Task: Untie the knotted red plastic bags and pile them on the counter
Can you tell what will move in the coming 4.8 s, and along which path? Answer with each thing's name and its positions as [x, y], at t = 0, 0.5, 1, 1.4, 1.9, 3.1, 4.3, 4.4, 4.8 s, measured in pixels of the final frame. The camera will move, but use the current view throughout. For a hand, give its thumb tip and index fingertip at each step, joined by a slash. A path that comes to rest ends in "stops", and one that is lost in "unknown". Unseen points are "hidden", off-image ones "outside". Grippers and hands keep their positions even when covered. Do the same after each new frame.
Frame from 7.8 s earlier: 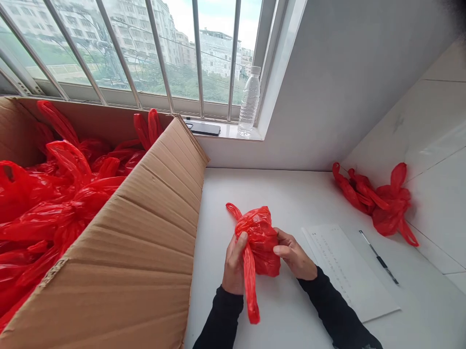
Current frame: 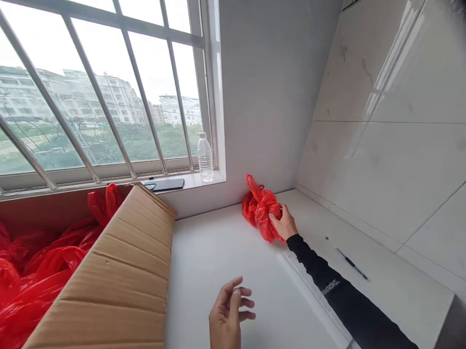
knotted red plastic bag: [268, 215] [237, 303] [247, 304] [248, 301] [245, 301] [251, 290] [245, 288] [244, 290] [245, 293]
left hand: [240, 287]/[242, 281] [230, 292]/[227, 273] [236, 291]/[236, 274] [235, 289]/[238, 277] [234, 290]/[232, 278] [242, 294]/[236, 279] [241, 292]/[241, 280] [239, 291]/[240, 282] [237, 290]/[239, 286]
right hand: [270, 214]/[273, 207] [254, 271]/[247, 261] [254, 276]/[248, 268] [256, 272]/[248, 271] [255, 277]/[249, 282] [257, 276]/[252, 278] [255, 280]/[246, 266] [256, 276]/[248, 264] [255, 276]/[250, 267]

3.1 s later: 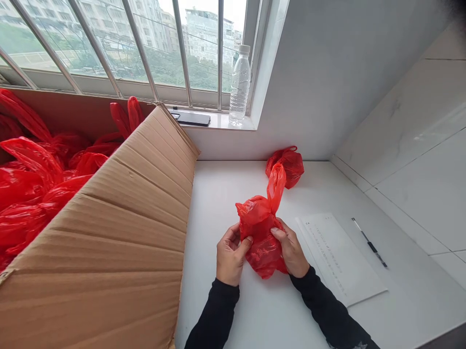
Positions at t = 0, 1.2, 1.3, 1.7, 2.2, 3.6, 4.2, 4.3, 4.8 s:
knotted red plastic bag: [262, 236] [258, 233] [257, 234] [256, 237] [257, 238] [261, 225] [256, 225] [259, 225] [260, 223]
left hand: [253, 236]/[248, 222] [254, 235]/[253, 225] [252, 233]/[253, 226] [250, 232]/[251, 229] [249, 233]/[251, 232] [259, 237]/[245, 215] [248, 230]/[243, 219] stops
right hand: [272, 227]/[265, 226] [272, 229]/[262, 215] [273, 227]/[265, 214] [270, 226]/[265, 217] [270, 227]/[265, 226] [276, 222]/[270, 215] [273, 225]/[269, 217] [275, 223]/[271, 215] [275, 223]/[273, 215]

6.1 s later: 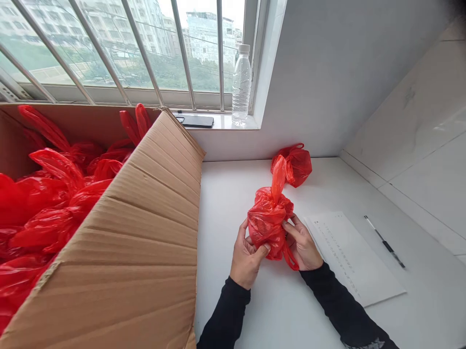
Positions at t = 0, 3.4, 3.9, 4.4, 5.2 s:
knotted red plastic bag with long tail: [298, 167] [298, 167] [313, 173] [303, 198] [279, 251]
right hand: [284, 221]/[283, 212] [287, 188]/[292, 179] [321, 166]/[317, 164] [316, 219]/[291, 221] [283, 216]/[276, 214]

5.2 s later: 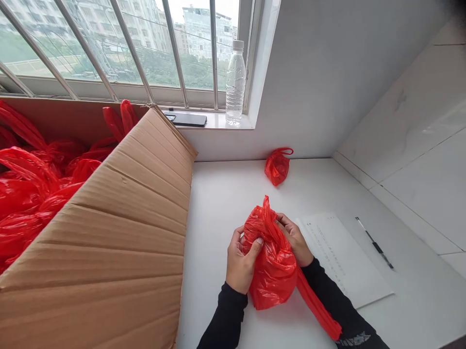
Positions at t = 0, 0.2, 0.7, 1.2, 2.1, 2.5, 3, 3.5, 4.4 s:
knotted red plastic bag with long tail: [271, 258] [271, 259] [269, 260] [268, 262] [270, 247] [268, 251] [266, 253] [262, 245] [259, 237]
left hand: [262, 239]/[256, 229] [262, 239]/[258, 237] [258, 239]/[258, 234] [257, 238]/[257, 232] [261, 238]/[256, 227] [259, 238]/[258, 232] [258, 237]/[257, 234] [254, 236]/[249, 226] [256, 243]/[243, 218]
right hand: [276, 221]/[269, 218] [276, 221]/[271, 221] [275, 225]/[268, 220] [273, 228]/[270, 230] [281, 219]/[274, 214] [277, 222]/[272, 216] [276, 223]/[267, 217] [281, 218]/[267, 213] [273, 228]/[266, 218]

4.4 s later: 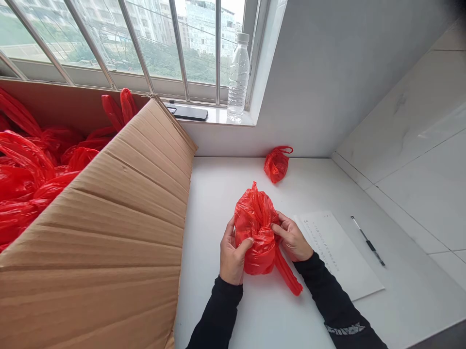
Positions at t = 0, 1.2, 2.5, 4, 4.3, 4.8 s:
knotted red plastic bag with long tail: [256, 231] [260, 226] [263, 222] stops
left hand: [254, 236]/[241, 213] [258, 234]/[248, 218] [264, 240]/[245, 211] [268, 239]/[248, 214] [259, 233]/[243, 214] [267, 239]/[241, 210]
right hand: [270, 223]/[264, 213] [280, 215]/[270, 204] [277, 218]/[275, 203] [272, 223]/[273, 201] stops

